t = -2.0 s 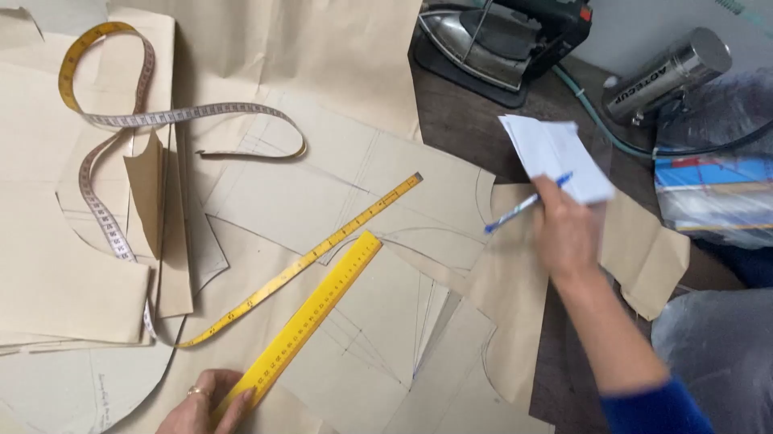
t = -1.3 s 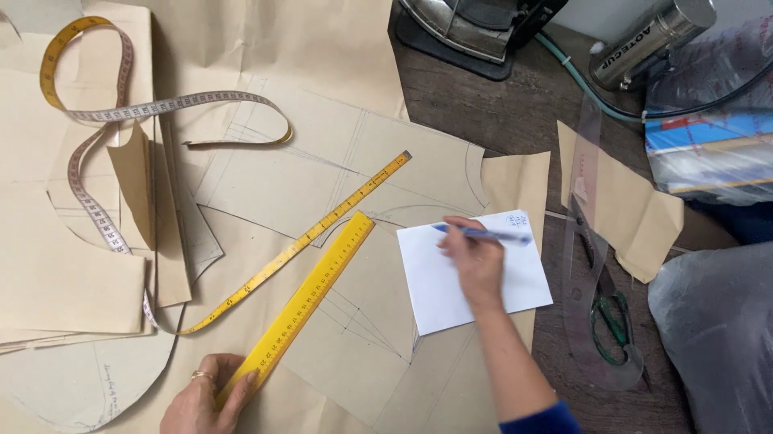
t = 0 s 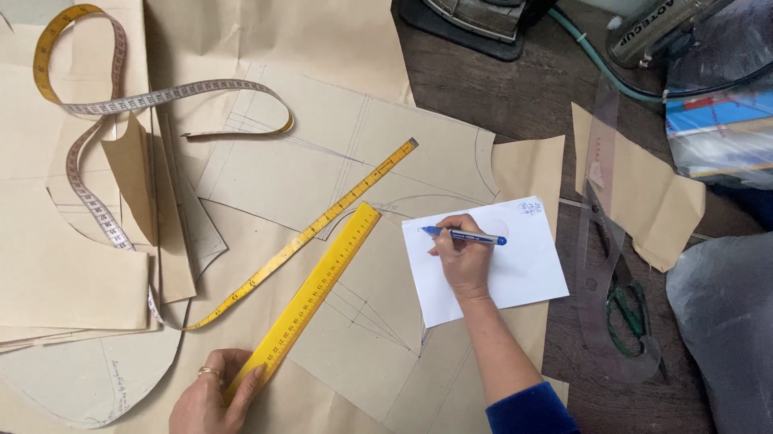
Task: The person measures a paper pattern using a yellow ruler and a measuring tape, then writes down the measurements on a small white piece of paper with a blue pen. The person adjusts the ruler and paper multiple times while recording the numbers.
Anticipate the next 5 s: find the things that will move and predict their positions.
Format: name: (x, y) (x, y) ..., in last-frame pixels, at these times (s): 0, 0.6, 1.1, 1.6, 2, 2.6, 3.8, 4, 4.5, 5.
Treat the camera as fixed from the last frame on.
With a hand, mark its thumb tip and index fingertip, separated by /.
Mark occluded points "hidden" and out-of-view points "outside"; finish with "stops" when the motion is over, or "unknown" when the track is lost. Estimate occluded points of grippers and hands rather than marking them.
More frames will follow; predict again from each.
blue pen: (465, 235) (470, 235) (473, 233) (477, 233) (481, 233) (483, 235) (533, 93) (616, 65) (609, 245) (566, 286)
yellow ruler: (302, 301) (300, 302) (301, 301) (302, 301) (303, 302) (303, 305) (270, 270) (260, 270) (238, 291) (250, 259)
cardboard bodice pattern piece: (350, 163) (350, 163) (350, 163) (350, 163) (350, 163) (350, 163) (382, 135) (421, 73) (427, 205) (418, 257)
left hand: (259, 367)/(248, 362) (258, 366)/(247, 364) (260, 366)/(248, 361) (259, 366)/(248, 362) (259, 366)/(248, 362) (259, 371)/(249, 365) (247, 341)/(229, 326) (238, 341)/(223, 330) (222, 344)/(210, 326) (208, 328)/(199, 311)
right hand: (444, 230)/(440, 228) (450, 231)/(445, 228) (454, 232)/(448, 228) (457, 231)/(451, 228) (461, 231)/(456, 228) (465, 231)/(458, 229) (509, 96)/(515, 80) (588, 22)/(604, 18) (582, 228)/(601, 225) (548, 267)/(552, 266)

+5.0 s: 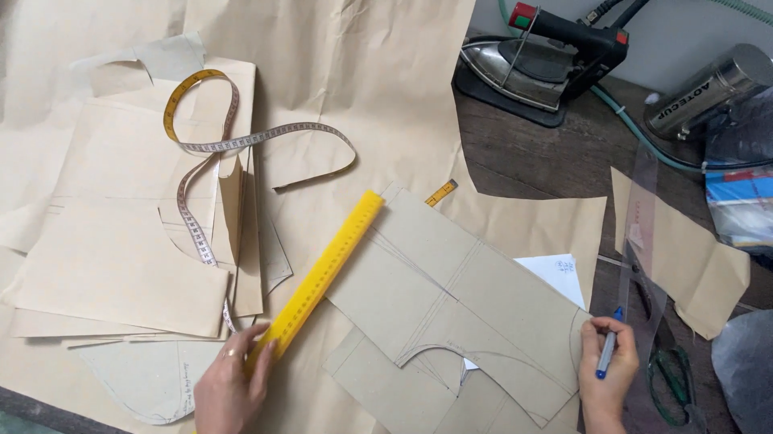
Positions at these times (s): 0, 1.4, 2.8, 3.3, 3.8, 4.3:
blue pen: (609, 345) (603, 347) (604, 347) (603, 347) (605, 347) (578, 367)
yellow ruler: (312, 287) (298, 287) (296, 291) (296, 291) (297, 289) (299, 264)
cardboard bodice pattern piece: (461, 301) (460, 307) (462, 307) (461, 305) (461, 306) (377, 312)
left hand: (271, 346)/(265, 330) (284, 299)/(281, 292) (285, 299)/(281, 292) (285, 299)/(282, 292) (285, 299)/(281, 291) (274, 303)/(263, 291)
right hand: (589, 324)/(594, 323) (588, 327)/(590, 326) (590, 326)/(592, 325) (589, 325)/(591, 324) (587, 325)/(592, 322) (560, 350)/(549, 340)

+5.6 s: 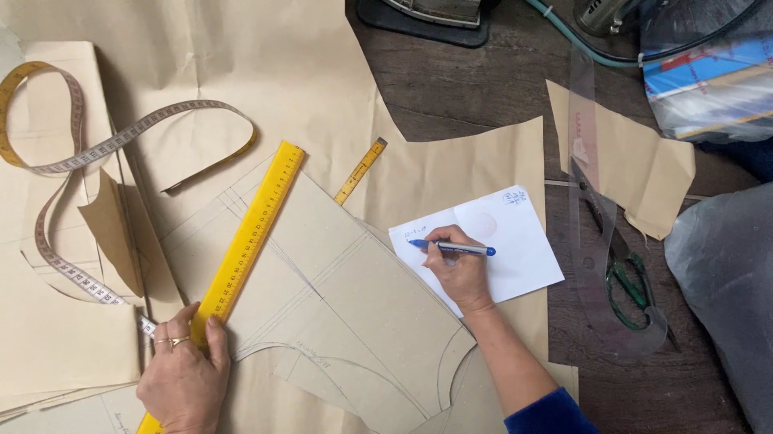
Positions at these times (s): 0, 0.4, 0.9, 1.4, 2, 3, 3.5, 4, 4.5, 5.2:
blue pen: (453, 246) (455, 245) (462, 243) (464, 243) (470, 242) (475, 240) stops
yellow ruler: (226, 286) (227, 284) (228, 284) (226, 285) (226, 286) (223, 292) (213, 314) (207, 319) (207, 322) (197, 342)
right hand: (431, 243)/(430, 242) (434, 242)/(431, 240) (441, 239)/(440, 238) (444, 239)/(442, 237) (451, 237)/(448, 236) (456, 233)/(452, 233) (455, 231)/(453, 229) (454, 230)/(453, 235) (455, 230)/(453, 236) (451, 236)/(448, 242)

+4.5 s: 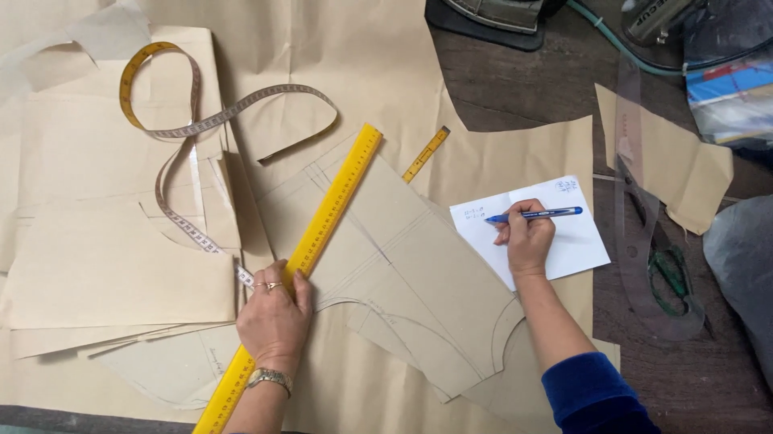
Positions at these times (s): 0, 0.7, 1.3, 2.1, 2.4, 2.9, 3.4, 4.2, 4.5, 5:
yellow ruler: (294, 275) (285, 291) (288, 286) (290, 279) (291, 278) stops

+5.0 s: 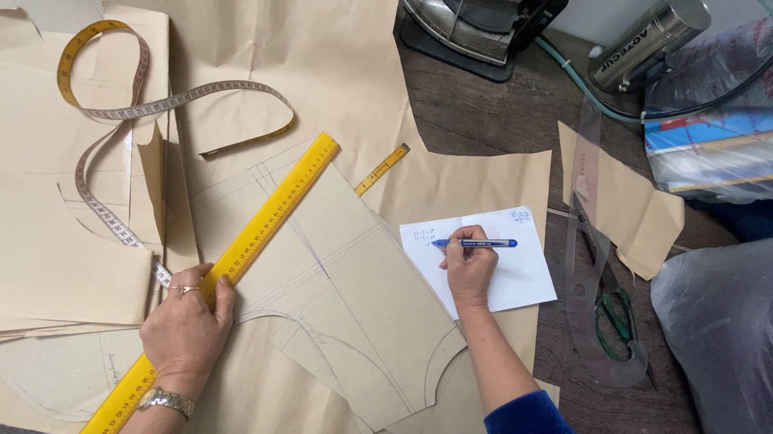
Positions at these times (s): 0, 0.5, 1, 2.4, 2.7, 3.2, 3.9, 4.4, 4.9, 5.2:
blue pen: (475, 242) (475, 243) (476, 243) (479, 242) (478, 241) (478, 242) (460, 273) (460, 283) (475, 146) (465, 109)
yellow ruler: (217, 278) (217, 280) (217, 279) (217, 281) (217, 280) (217, 280) (212, 286) (213, 286) (205, 294) (210, 287)
cardboard bodice pattern piece: (330, 278) (330, 278) (330, 278) (330, 278) (330, 278) (330, 278) (330, 278) (346, 272) (366, 174) (376, 156)
right hand: (456, 242)/(452, 244) (456, 243)/(452, 244) (457, 243)/(453, 243) (458, 231)/(456, 229) (457, 231)/(454, 229) (456, 230)/(454, 229) (432, 265)/(436, 254) (438, 278)/(438, 270) (458, 150)/(453, 141) (460, 117)/(449, 107)

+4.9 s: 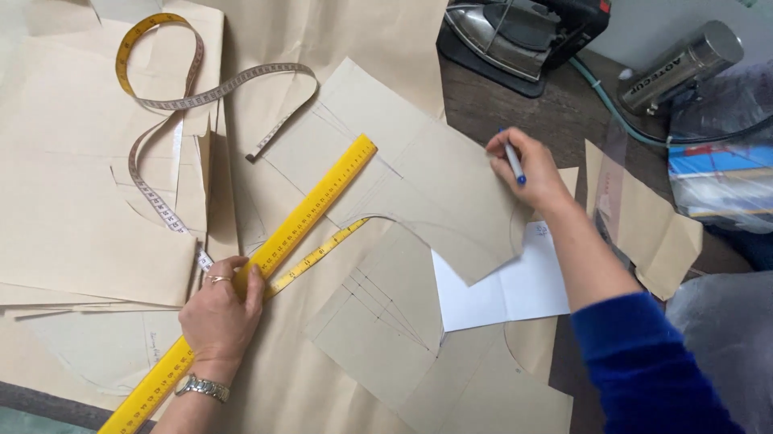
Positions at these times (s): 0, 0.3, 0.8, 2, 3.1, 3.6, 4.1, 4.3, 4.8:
small white note paper: (507, 293) (507, 293) (507, 293) (467, 278) (459, 286) (484, 298) (489, 290) (487, 287) (473, 277)
blue pen: (512, 158) (503, 122) (531, 193) (505, 315) (510, 313) (497, 259) (486, 251) (489, 258) (480, 259)
yellow ruler: (244, 281) (249, 275) (254, 268) (246, 281) stops
cardboard bodice pattern piece: (401, 177) (410, 161) (416, 158) stops
left hand: (253, 269)/(240, 264) (253, 269)/(241, 266) (254, 268)/(240, 263) (406, 289)/(408, 274) (414, 321)/(405, 291) (438, 334)/(426, 305) (459, 338)/(459, 302) (468, 331)/(461, 305) (481, 343)/(468, 317)
right hand: (494, 161)/(491, 152) (497, 129)/(488, 119) (514, 184)/(515, 171) (481, 308)/(495, 283) (499, 301)/(502, 283) (478, 252)/(459, 248) (460, 254)/(460, 251) (464, 256)/(463, 253) (453, 256)/(452, 255)

